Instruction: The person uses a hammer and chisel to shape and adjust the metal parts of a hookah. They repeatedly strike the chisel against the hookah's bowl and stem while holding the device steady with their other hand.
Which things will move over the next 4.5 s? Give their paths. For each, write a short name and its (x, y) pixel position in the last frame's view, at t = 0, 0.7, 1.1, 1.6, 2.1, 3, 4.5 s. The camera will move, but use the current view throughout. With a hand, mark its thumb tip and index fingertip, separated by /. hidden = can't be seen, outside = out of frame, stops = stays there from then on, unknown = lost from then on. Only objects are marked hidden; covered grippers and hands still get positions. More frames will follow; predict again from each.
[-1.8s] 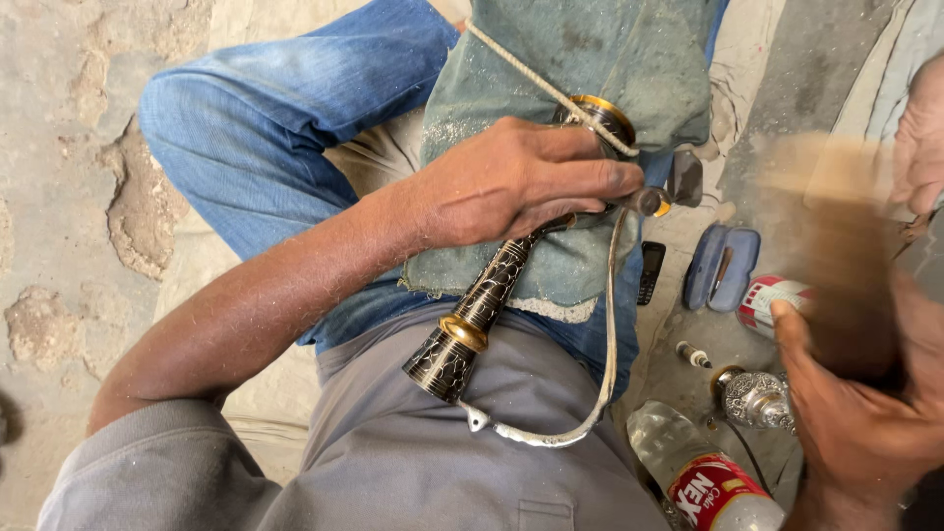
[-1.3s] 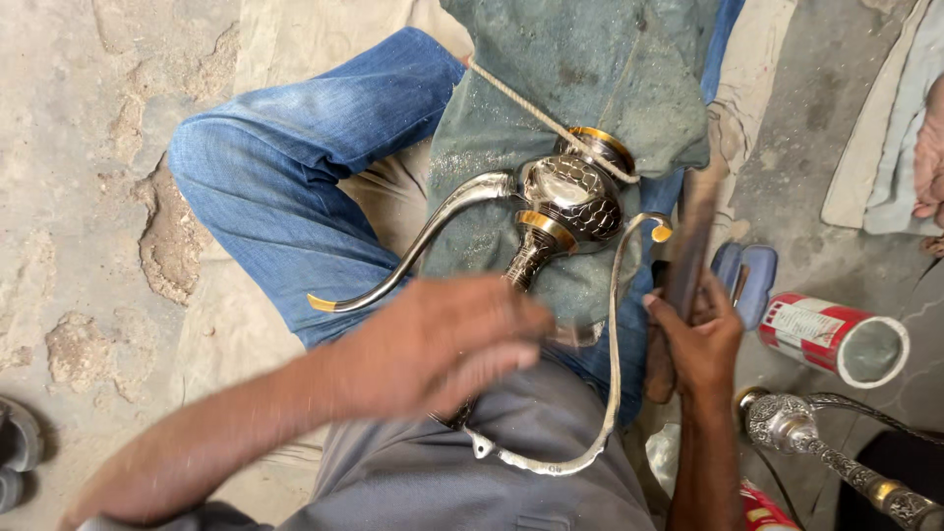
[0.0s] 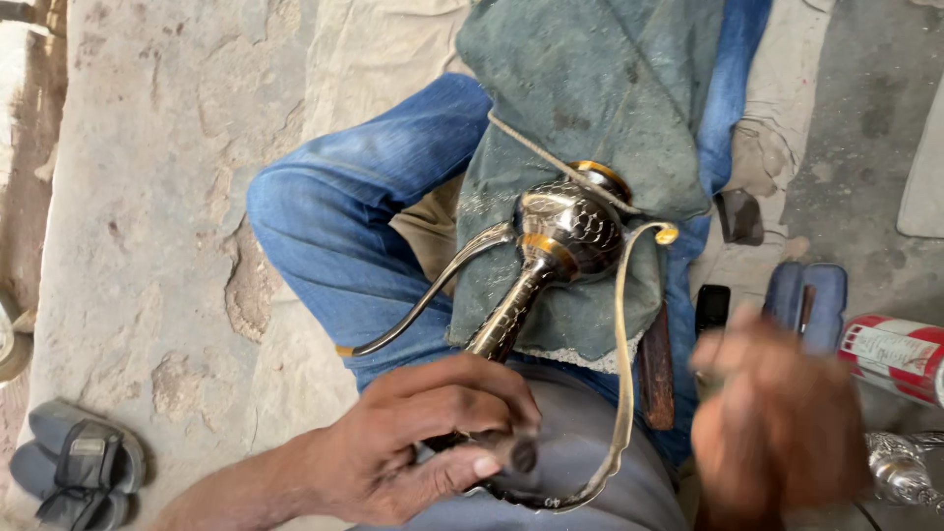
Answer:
wooden stick mallet: (655, 369) (655, 369) (719, 304) (884, 221) (891, 107) (793, 348) (892, 99)
metal chisel: (509, 451) (601, 169) (636, 143) (642, 130) (648, 98) (663, 255) (588, 191)
left hand: (491, 464)/(509, 436) (585, 219)/(602, 159) (625, 186)/(643, 128) (632, 179)/(645, 116) (644, 157)/(655, 90) (629, 258)/(693, 245) (590, 231)/(585, 178)
right hand: (717, 355)/(747, 331) (658, 366)/(693, 310) (694, 364)/(718, 310) (811, 280)/(833, 277) (841, 273)/(862, 247) (694, 386)/(735, 380) (839, 234)/(850, 212)

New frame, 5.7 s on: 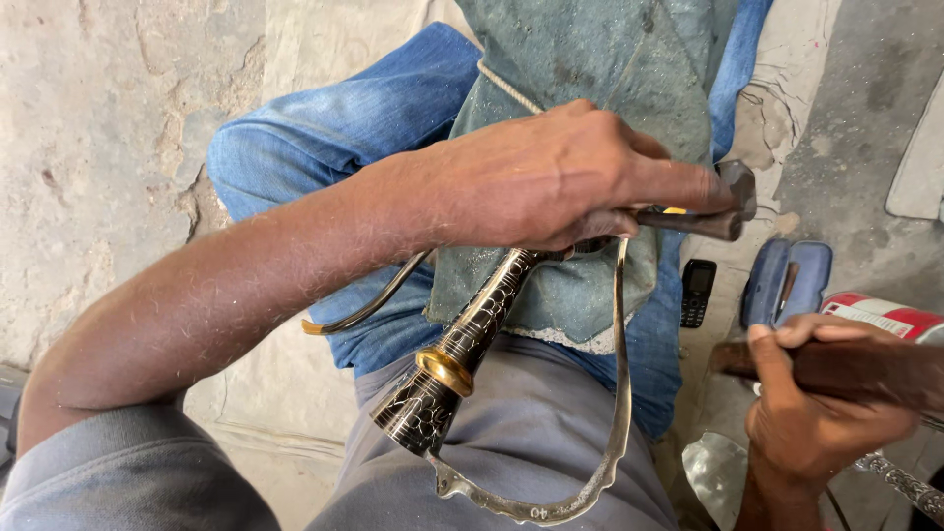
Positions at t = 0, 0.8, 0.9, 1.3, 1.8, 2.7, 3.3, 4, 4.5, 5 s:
wooden stick mallet: (855, 372) (835, 348) (843, 324) (866, 340) (779, 153) (835, 226) (858, 404) (828, 248) (771, 258) (845, 249)
metal chisel: (679, 223) (683, 245) (681, 237) (660, 181) (591, 170) (677, 213) (678, 283) (705, 212) (699, 233) (703, 200)
left hand: (642, 242)/(735, 190) (650, 249)/(728, 230) (652, 236)/(715, 215) (624, 220)/(656, 163) (600, 216)/(594, 140) (645, 242)/(695, 186) (654, 243)/(693, 265) (669, 231)/(761, 183) (672, 216)/(735, 218) (671, 215)/(740, 174)
right hand: (757, 329)/(796, 332) (732, 325)/(767, 323) (746, 319)/(783, 314) (790, 317)/(833, 299) (843, 259)/(843, 226) (830, 299)/(864, 270) (728, 317)/(762, 319) (705, 314)/(748, 296) (698, 312)/(741, 301) (751, 298)/(790, 273)

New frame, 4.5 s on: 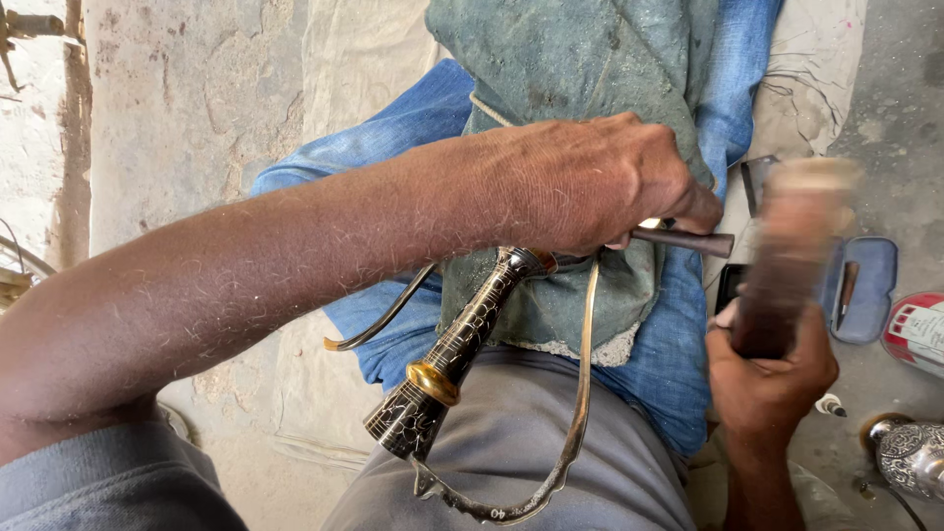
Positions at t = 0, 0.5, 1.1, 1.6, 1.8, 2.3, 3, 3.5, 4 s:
wooden stick mallet: (785, 258) (858, 244) (903, 149) (915, 114) (804, 141) outside outside outside (803, 89)
metal chisel: (676, 237) (662, 204) (631, 188) (559, 182) (555, 185) (583, 183) (586, 149) (588, 145) (565, 175)
left hand: (645, 222)/(712, 219) (633, 222)/(694, 175) (602, 222)/(635, 165) (580, 225)/(547, 196) (580, 222)/(541, 201) (586, 226)/(575, 168) (595, 199)/(582, 145) (592, 197)/(590, 121) (582, 212)/(556, 184)
right hand: (712, 319)/(754, 306) (761, 302)/(798, 273) (863, 275)/(895, 246) (891, 259)/(928, 230) (885, 256)/(922, 228) (906, 261)/outside (904, 254)/(941, 230) (886, 237)/(919, 211) (869, 226)/(901, 201)

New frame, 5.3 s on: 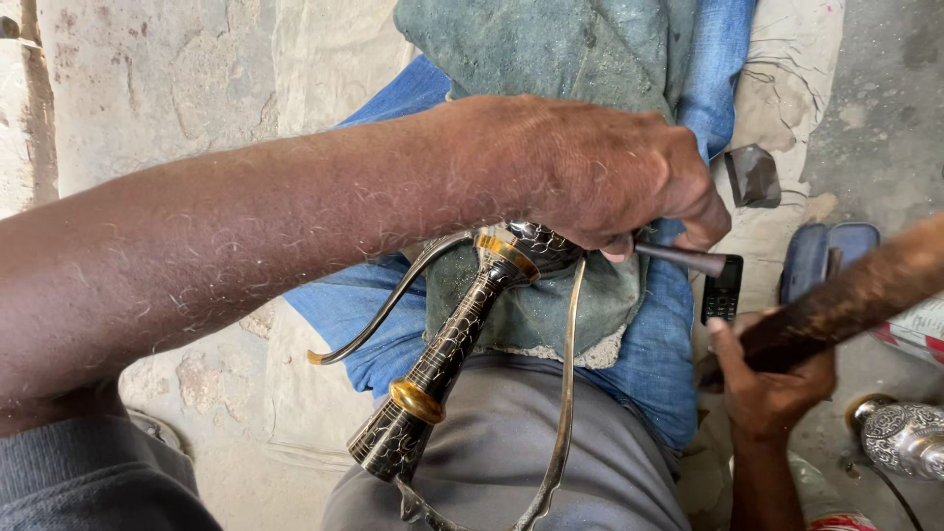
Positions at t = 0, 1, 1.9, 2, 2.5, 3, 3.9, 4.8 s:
wooden stick mallet: (841, 302) (728, 329) (761, 276) (837, 312) (836, 315) (901, 297) (787, 221) (850, 104)
metal chisel: (671, 255) (656, 285) (670, 241) (673, 231) (654, 187) (619, 166) (520, 124) (616, 144)
left hand: (621, 268)/(685, 246) (611, 281)/(686, 288) (630, 238)/(678, 216) (635, 233)/(701, 201) (603, 188)/(689, 135) (585, 204)/(617, 139) (529, 187)/(529, 116) (588, 194)/(629, 120)
right hand: (718, 324)/(753, 332) (707, 265)/(737, 271) (717, 295)/(745, 297) (723, 300)/(747, 307) (778, 294)/(807, 290) (815, 268)/(825, 255) (732, 281)/(748, 260) (818, 207)/(814, 154)

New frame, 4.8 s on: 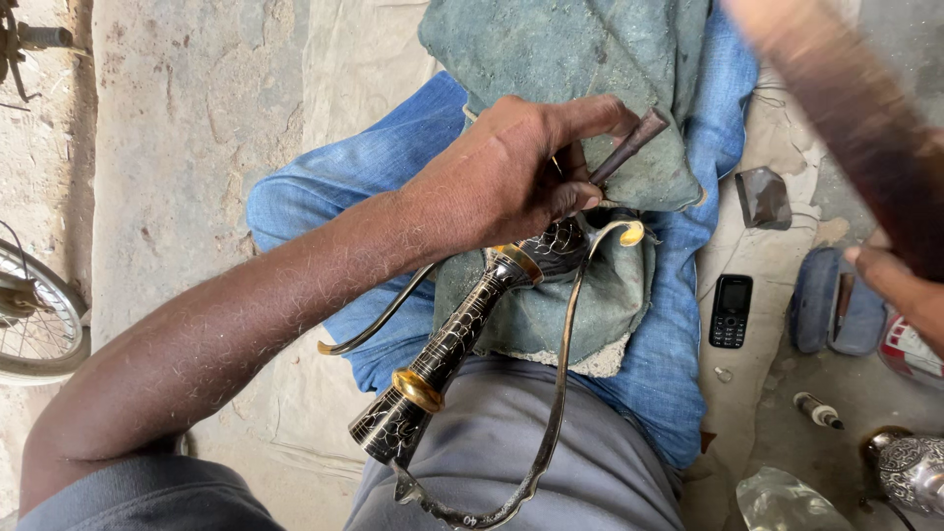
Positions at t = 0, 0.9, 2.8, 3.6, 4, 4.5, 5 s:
wooden stick mallet: (855, 125) (726, 114) (685, 223) (679, 261) (763, 282) (809, 315) (785, 329)
metal chisel: (622, 150) (552, 162) (412, 353) (527, 209) (623, 207) (645, 233) (654, 260)
black and gold engraved hookah vessel: (491, 286) (491, 286) (451, 299) (457, 314) stops
left hand: (594, 198)/(635, 127) (563, 201)/(546, 158) (431, 375)/(414, 358) (536, 252)/(525, 229) (601, 244)/(634, 188) (594, 241)/(667, 206) (605, 230)/(676, 221)
right hand: (824, 224)/(821, 173) (780, 198)/(796, 151) (680, 252)/(671, 259) (677, 267)/(662, 259) (708, 339)/(781, 303) (722, 360)/(757, 348) (703, 370)/(731, 368)

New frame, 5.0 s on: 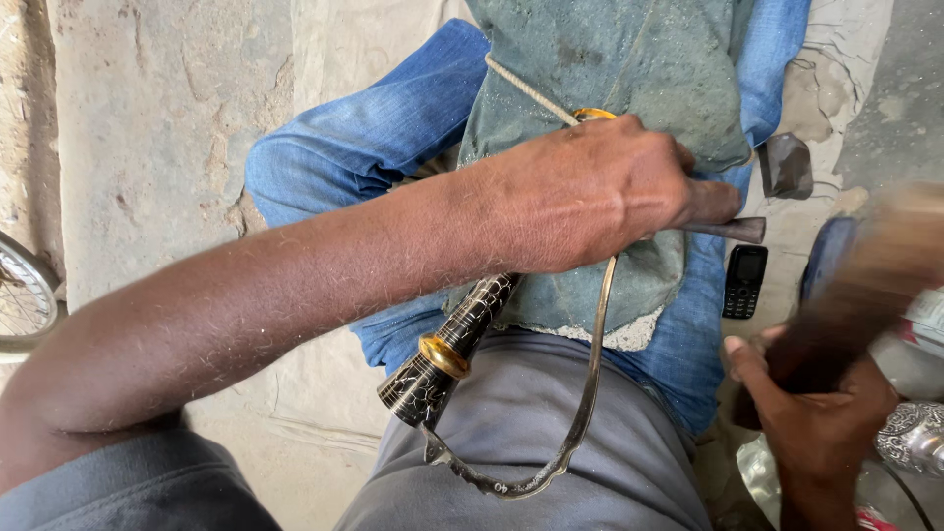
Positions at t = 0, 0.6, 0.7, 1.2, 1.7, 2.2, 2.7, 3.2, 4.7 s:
wooden stick mallet: (848, 302) (796, 332) (837, 400) (722, 290) (674, 366) (674, 366) (768, 268) outside outside
metal chisel: (715, 229) (693, 268) (695, 270) (528, 394) (512, 514) (534, 503) (577, 160) (534, 175) (658, 210)
black and gold engraved hookah vessel: (494, 289) (494, 289) (494, 289) (494, 289) (520, 247) (507, 256) (489, 283) stops
left hand: (661, 196)/(742, 186) (640, 219)/(694, 229) (664, 228)/(708, 237) (492, 408)/(501, 376) (521, 499)/(510, 480) (520, 529)/(518, 490) (572, 211)/(579, 151) (569, 219)/(543, 167) (624, 242)/(669, 188)
right hand: (736, 343)/(766, 341) (734, 343)/(769, 353) (771, 342)/(814, 351) (697, 307)/(719, 274) (714, 113)/(740, 75) (720, 239)/(759, 181) (751, 347)/(792, 266) (815, 316)/(857, 280) (882, 317)/(915, 288)

